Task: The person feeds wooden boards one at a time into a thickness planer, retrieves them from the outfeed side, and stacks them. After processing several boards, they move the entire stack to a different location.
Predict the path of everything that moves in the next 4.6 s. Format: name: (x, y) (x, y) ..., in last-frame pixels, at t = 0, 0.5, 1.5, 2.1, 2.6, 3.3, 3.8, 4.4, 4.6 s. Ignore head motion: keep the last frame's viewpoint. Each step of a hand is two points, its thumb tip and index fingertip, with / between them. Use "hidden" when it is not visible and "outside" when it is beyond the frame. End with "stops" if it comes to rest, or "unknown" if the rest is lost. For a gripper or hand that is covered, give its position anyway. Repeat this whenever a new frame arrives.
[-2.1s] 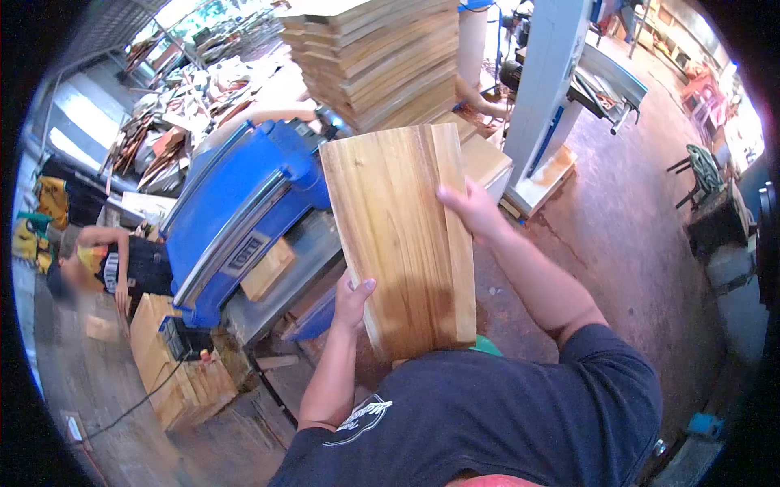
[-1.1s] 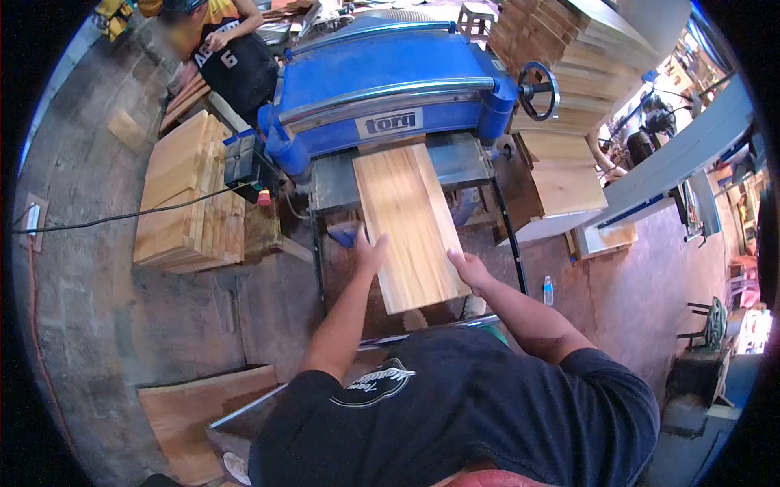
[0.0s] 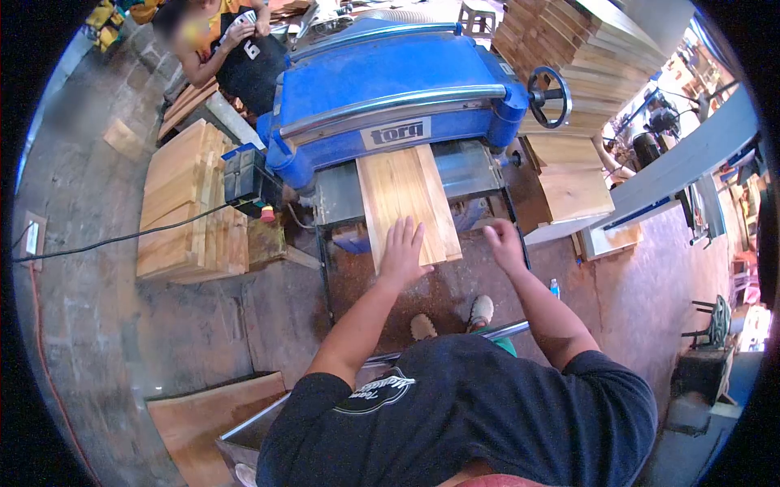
wooden board with brown streaks: (406, 205) (406, 197) (418, 164) (418, 164) (418, 164) (418, 164) (418, 164) hidden hidden
wooden board with dark edge stripe: (563, 153) (563, 153) (563, 153) (568, 157) (582, 166) (588, 182) (593, 236) (553, 227) (504, 229)
left hand: (430, 267)/(421, 225) (432, 251)/(424, 215) (547, 228)/(545, 219) (541, 226)/(537, 219) (540, 225)/(537, 221) (542, 225)/(538, 220) (575, 227)/(570, 242) (538, 270)/(520, 256) (490, 281)/(471, 269)
right hand: (487, 230)/(495, 224) (522, 261)/(529, 260) (532, 235)/(526, 240) (549, 180)/(554, 167) (574, 198)/(587, 187) (594, 212)/(595, 215) (605, 272)/(596, 278) (609, 225)/(599, 221) (562, 210)/(553, 204)

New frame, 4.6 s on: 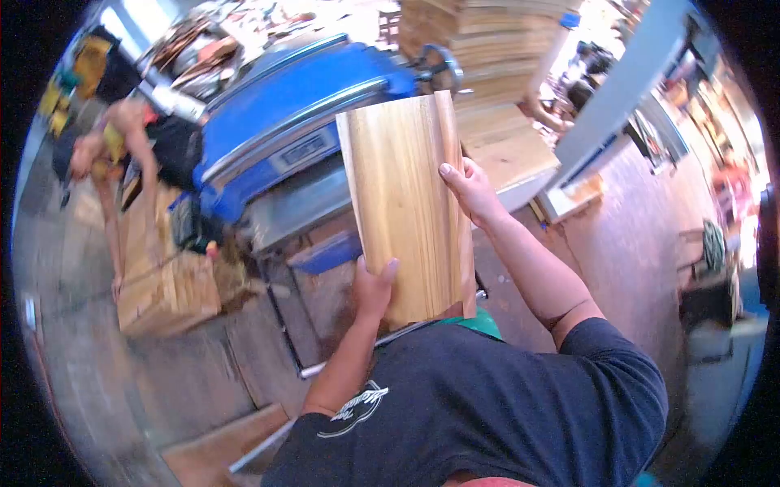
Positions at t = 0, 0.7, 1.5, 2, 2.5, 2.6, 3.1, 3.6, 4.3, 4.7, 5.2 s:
wooden board with dark edge stripe: (408, 209) (338, 234) (293, 258) (300, 266) (307, 263) (310, 257) (319, 222) (319, 204) (318, 182) stops
left hand: (397, 261)/(382, 256) (340, 261)/(319, 263) (331, 288)/(352, 279) (338, 306)/(354, 298) (353, 277)/(363, 271) (359, 269)/(368, 261) (301, 300)/(320, 287) (314, 241)/(316, 252) (435, 204)/(435, 190) (470, 192)/(465, 189) (467, 199)/(460, 197)
right hand: (446, 171)/(441, 169) (400, 256)/(394, 271) (362, 340)/(337, 321) (284, 294)/(270, 262) (334, 343)/(306, 314) (329, 328)/(311, 307) (350, 277)/(320, 261) (334, 243)/(309, 231) (478, 218)/(490, 200) (485, 190)/(506, 193) (525, 189)/(522, 194)

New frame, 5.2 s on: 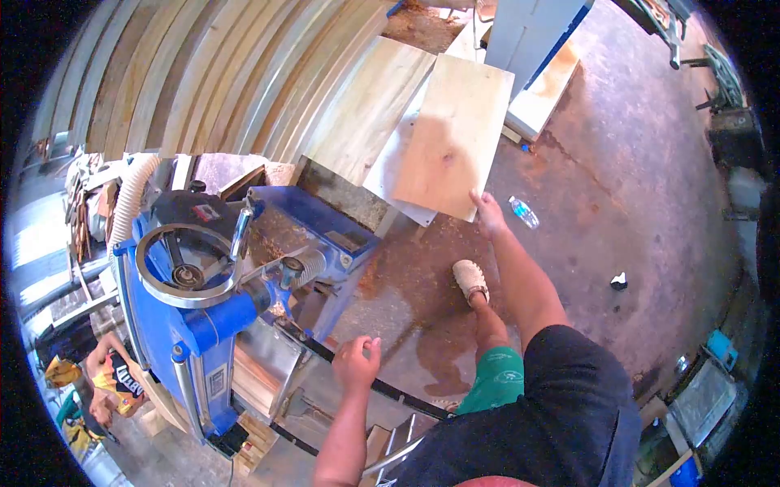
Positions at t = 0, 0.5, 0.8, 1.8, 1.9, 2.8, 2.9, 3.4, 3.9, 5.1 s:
pale wooden board with knot: (453, 136) (481, 252) (475, 365) (325, 422) (321, 411) (297, 422) (293, 416) (268, 398) (265, 397) (245, 381)
light tan wooden board: (368, 110) (368, 110) (368, 110) (368, 110) (368, 110) (368, 110) (368, 110) (368, 110) (368, 110) (387, 106)
left hand: (376, 341)/(368, 341) (378, 329)/(373, 319) (420, 340)/(425, 318) (350, 444)/(360, 432) (346, 429)/(357, 413) (308, 456)/(319, 439) (310, 445)/(308, 434) (292, 440)/(280, 434) (280, 430)/(276, 422) (358, 336)/(348, 334)
right hand: (468, 193)/(468, 191) (512, 305)/(501, 294) (519, 432)/(515, 391) (360, 475)/(358, 463) (358, 475)/(358, 460) (346, 458)/(323, 462) (340, 455)/(317, 457) (306, 432)/(290, 425) (316, 442)/(295, 433) (389, 179)/(376, 159)

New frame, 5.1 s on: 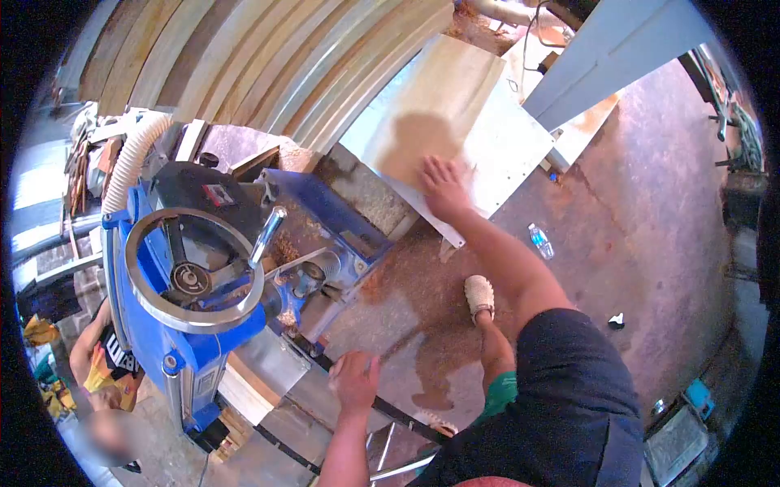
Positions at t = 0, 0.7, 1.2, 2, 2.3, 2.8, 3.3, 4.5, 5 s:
light tan wooden board: (439, 112) (508, 204) (535, 386) outside (296, 482) (283, 442) (265, 412) (248, 378) (248, 378)
left hand: (377, 360)/(367, 357) (379, 363)/(368, 360) (490, 362)/(487, 349) (308, 462)/(324, 448) (305, 473)/(322, 464) (317, 457)/(316, 446) (295, 437)/(301, 428) (306, 456)/(297, 452) (305, 453)/(296, 450)
right hand: (429, 192)/(419, 168) (525, 260)/(522, 258) (556, 418)/(556, 395) outside outside (331, 462)/(306, 460) (301, 439)/(278, 433) (389, 411)/(383, 397) (388, 409)/(393, 401)

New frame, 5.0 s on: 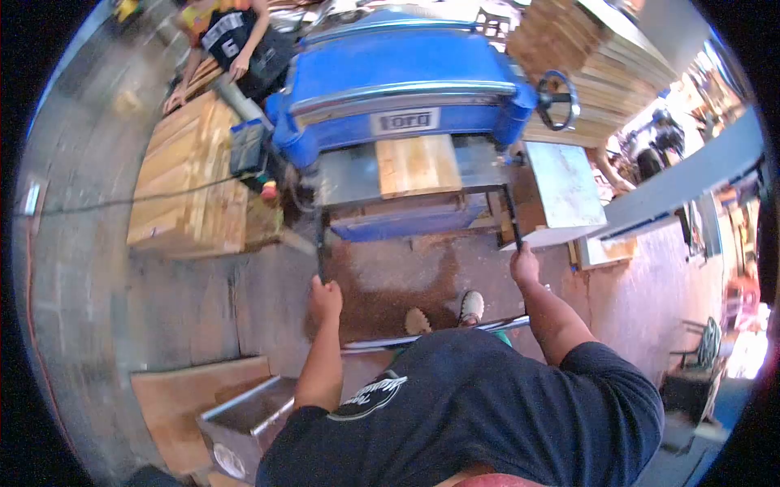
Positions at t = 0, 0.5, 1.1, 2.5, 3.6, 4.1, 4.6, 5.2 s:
long wooden board with pinkish grain: (600, 18) (600, 18) (600, 18) (605, 25) (613, 37) (609, 36) (607, 32) (612, 39)
left hand: (332, 283)/(316, 277) (328, 282)/(313, 275) (422, 303)/(403, 293) (498, 309)/(494, 312) stops
right hand: (516, 252)/(520, 249) (517, 255)/(520, 252) (561, 206)/(560, 193) (599, 26)/(598, 25) (632, 60)/(621, 37) (627, 52)/(622, 36) (625, 50)/(620, 35) (642, 72)/(636, 53)

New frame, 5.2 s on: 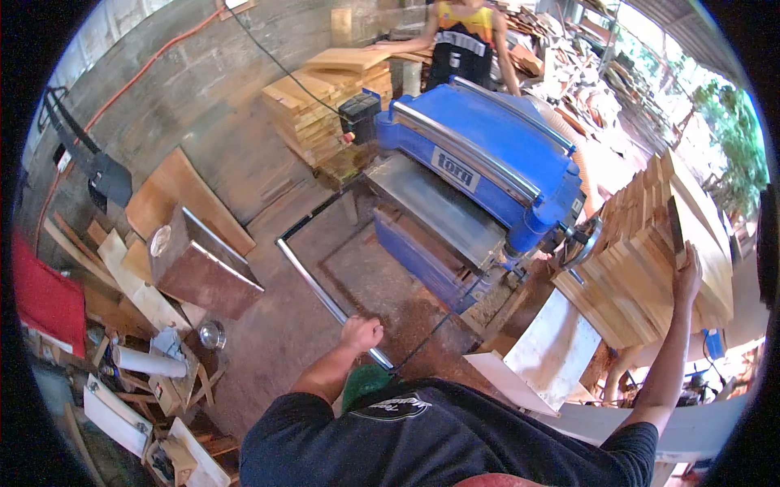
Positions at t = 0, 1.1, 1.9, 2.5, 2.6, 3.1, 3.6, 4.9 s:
long wooden board with pinkish grain: (700, 253) (693, 287) (619, 342) (496, 238) (466, 219) (377, 165) (319, 161) (410, 248)
left hand: (381, 329)/(376, 329) (445, 288)/(448, 294) (577, 350)/(581, 334) (467, 233)/(468, 222) (434, 207)/(439, 201) (348, 168)/(368, 173) (366, 146)/(375, 149) (352, 279)/(351, 285)
right hand: (685, 269)/(691, 242) (657, 344)/(672, 320) (611, 381)/(605, 365) (525, 289)/(527, 270) (492, 277)/(498, 258) (374, 288)/(400, 266) (311, 304)/(323, 259) (399, 288)/(396, 293)

